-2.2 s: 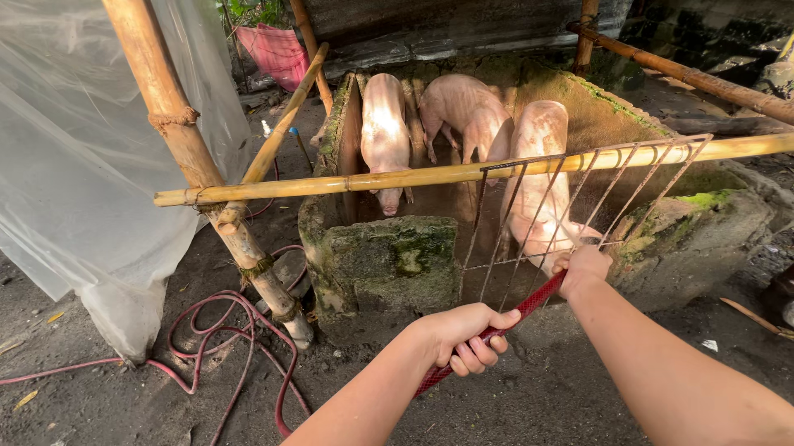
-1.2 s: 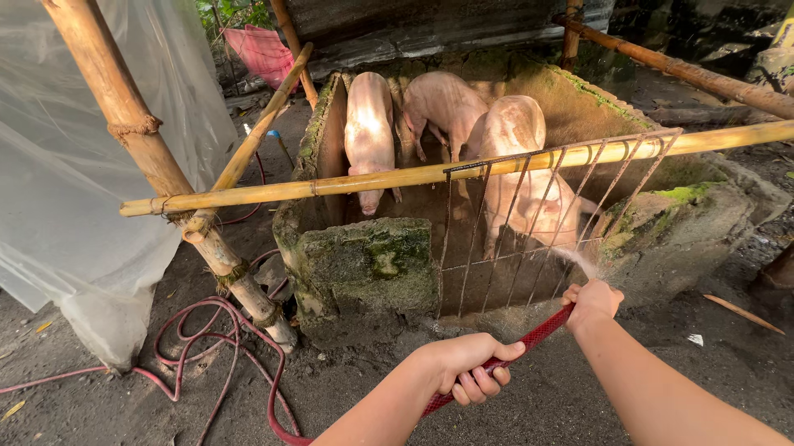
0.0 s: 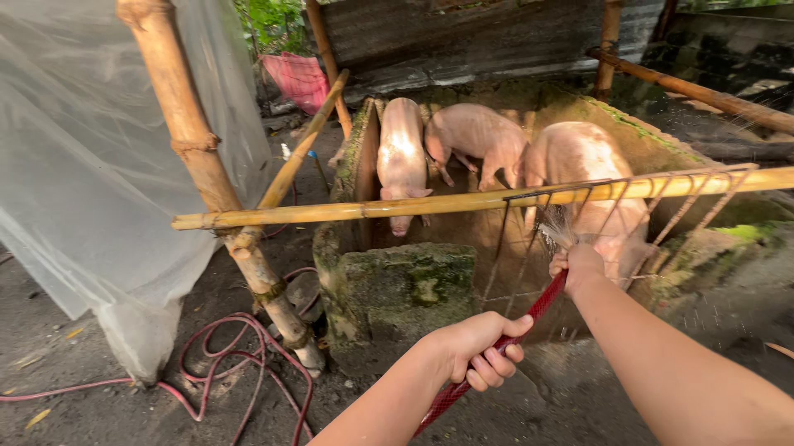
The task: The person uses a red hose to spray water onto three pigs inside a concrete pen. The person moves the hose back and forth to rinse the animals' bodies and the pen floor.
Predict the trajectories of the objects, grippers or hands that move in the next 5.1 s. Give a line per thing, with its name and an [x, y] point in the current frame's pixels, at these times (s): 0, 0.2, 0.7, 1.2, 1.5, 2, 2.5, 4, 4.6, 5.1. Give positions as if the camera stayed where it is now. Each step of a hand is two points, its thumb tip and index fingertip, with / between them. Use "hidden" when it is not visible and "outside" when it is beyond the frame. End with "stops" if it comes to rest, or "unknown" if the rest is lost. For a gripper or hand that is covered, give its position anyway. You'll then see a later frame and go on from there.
red hose: [543, 301] [513, 269] [461, 213] [466, 202] [476, 231] [478, 235] [477, 231] [443, 204] [436, 201] [438, 191]
left hand: [531, 316]/[503, 348] [498, 288]/[474, 323] [450, 226]/[434, 263] [464, 209]/[457, 238] [482, 237]/[475, 262] [483, 238]/[476, 260] [483, 231]/[476, 252] [439, 205]/[430, 223] [430, 208]/[420, 225] [432, 199]/[420, 218]
right hand: [568, 251]/[567, 249] [535, 222]/[532, 219] [472, 160]/[471, 159] [467, 156]/[468, 158] [470, 194]/[473, 196] [476, 200]/[476, 203] [469, 202]/[469, 206] [443, 170]/[445, 169] [440, 166]/[440, 165] [443, 150]/[442, 150]

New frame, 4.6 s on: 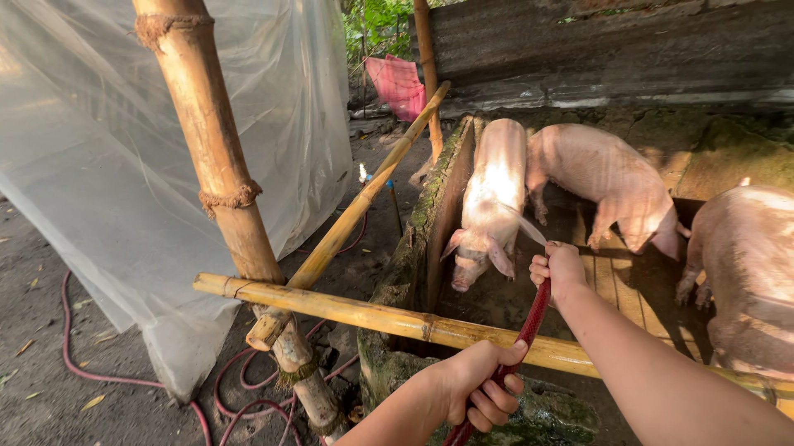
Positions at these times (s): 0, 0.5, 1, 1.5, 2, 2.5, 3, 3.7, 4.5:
red hose: [535, 315] [540, 301] [533, 291] [541, 290] [579, 304] [605, 323] [604, 334] [588, 314] [572, 321]
left hand: [524, 342]/[501, 379] [530, 328]/[505, 365] [522, 314]/[501, 350] [531, 311]/[508, 347] [573, 328]/[549, 366] [608, 355]/[585, 399] [606, 369]/[584, 410] [577, 338]/[550, 373] [550, 340]/[524, 369]
right hand: [548, 245]/[549, 244] [559, 224]/[557, 224] [561, 209]/[559, 210] [569, 211]/[569, 211] [613, 227]/[619, 225] [625, 241]/[631, 239] [626, 254]/[632, 252] [631, 243]/[638, 243] [621, 258]/[629, 259]

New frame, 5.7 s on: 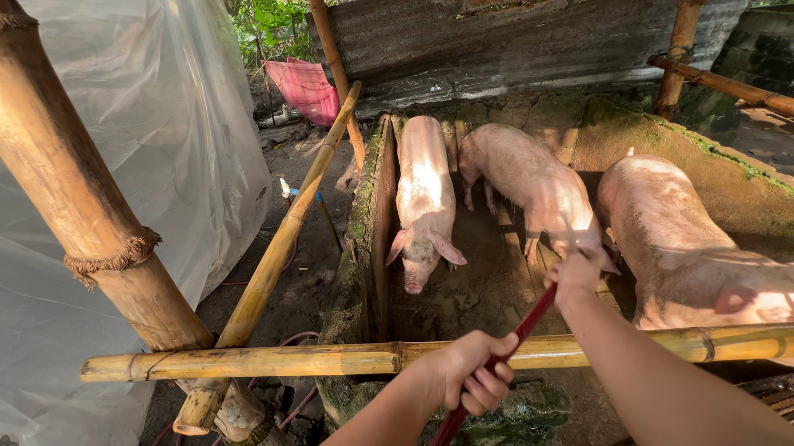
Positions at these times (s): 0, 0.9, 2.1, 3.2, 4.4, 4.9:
red hose: [533, 315] [536, 301] [555, 354] [549, 370] outside [517, 429]
left hand: [514, 335]/[491, 366] [519, 324]/[496, 360] [551, 387]/[531, 430] [558, 416]/outside outside outside
right hand: [570, 258]/[575, 247] [571, 228]/[577, 229] [581, 282]/[590, 271] [551, 284]/[551, 282] [508, 342]/[512, 346] [516, 307]/[523, 306]

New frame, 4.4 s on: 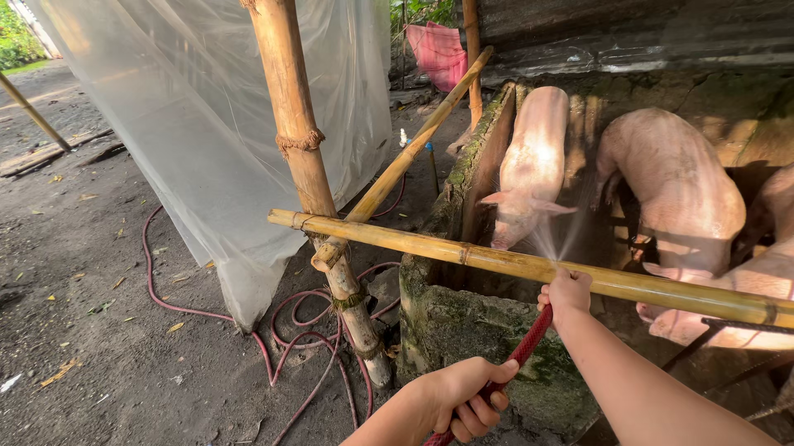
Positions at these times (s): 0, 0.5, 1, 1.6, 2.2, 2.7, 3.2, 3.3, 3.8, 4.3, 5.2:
red hose: [531, 337] [544, 306] [564, 295] [630, 310] [677, 311] [677, 316] [657, 300] [654, 299] [642, 284] [685, 314] [765, 322]
left hand: [517, 364]/[488, 395] [528, 336]/[499, 371] [553, 326]/[523, 361] [645, 335]/[622, 369] [701, 338]/[683, 368] [696, 334]/[670, 360] [665, 313]/[638, 334] [657, 312]/[630, 332] [646, 295]/[618, 316] [685, 319]/[658, 333] [792, 350]/[763, 378]
right hand: [562, 269]/[565, 275] [575, 239]/[582, 240] [589, 230]/[592, 232] [620, 251]/[624, 255] [654, 251]/[657, 252] [672, 258]/[669, 262] [661, 245]/[659, 254] [653, 251]/[652, 259] [642, 237]/[644, 239] [706, 271]/[701, 277] [774, 248]/[775, 249]

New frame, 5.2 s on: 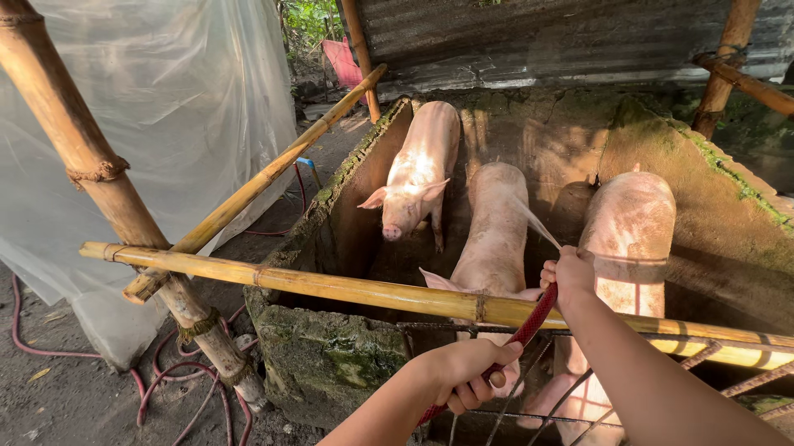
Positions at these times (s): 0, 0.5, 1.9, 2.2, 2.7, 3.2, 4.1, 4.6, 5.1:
red hose: [535, 318] [543, 322] [484, 318] [473, 315] [479, 309] [544, 318] [628, 357] [629, 350] [626, 347]
left hand: [521, 345]/[491, 374] [531, 351]/[496, 383] [462, 332]/[430, 354] [450, 327]/[418, 347] [454, 317]/[421, 337] [517, 327]/[482, 344] [615, 383]/[577, 402] [613, 373]/[572, 392] [607, 369]/[565, 388]
right hand: [564, 248]/[569, 249] [573, 249]/[575, 250] [515, 269]/[522, 270] [508, 265]/[513, 269] [518, 259]/[522, 264] [600, 271]/[606, 276] [673, 286]/[679, 288] [676, 279]/[680, 283] [680, 284]/[688, 287]

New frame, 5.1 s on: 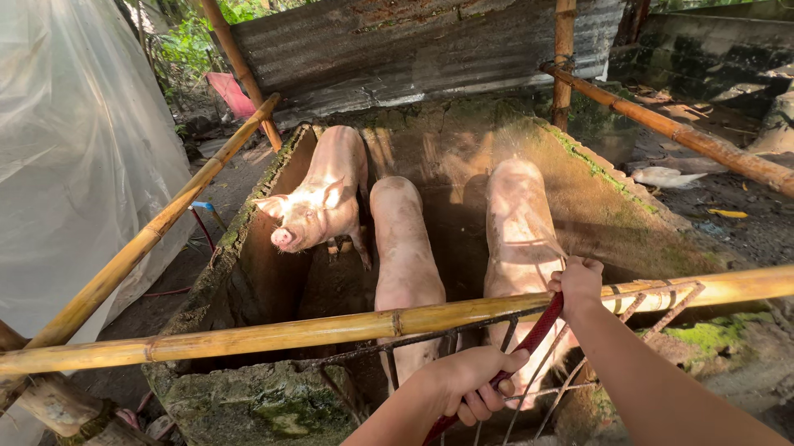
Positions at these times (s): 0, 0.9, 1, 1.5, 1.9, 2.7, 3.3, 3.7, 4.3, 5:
red hose: [541, 327] [618, 365] [631, 368] [634, 385] [632, 389] [597, 389] [622, 377] [699, 361] [770, 368] [776, 375]
left hand: [528, 355]/[497, 385] [640, 411]/outside [662, 419]/outside outside outside outside outside [777, 418]/outside outside outside
right hand: [571, 259]/[577, 260] [607, 278]/[608, 275] [600, 275]/[608, 275] [576, 272]/[578, 269] [569, 271]/[576, 266] [546, 277]/[546, 268] [568, 267]/[571, 259] [648, 271]/[650, 265] [703, 274]/[704, 275] [699, 274]/[701, 276]

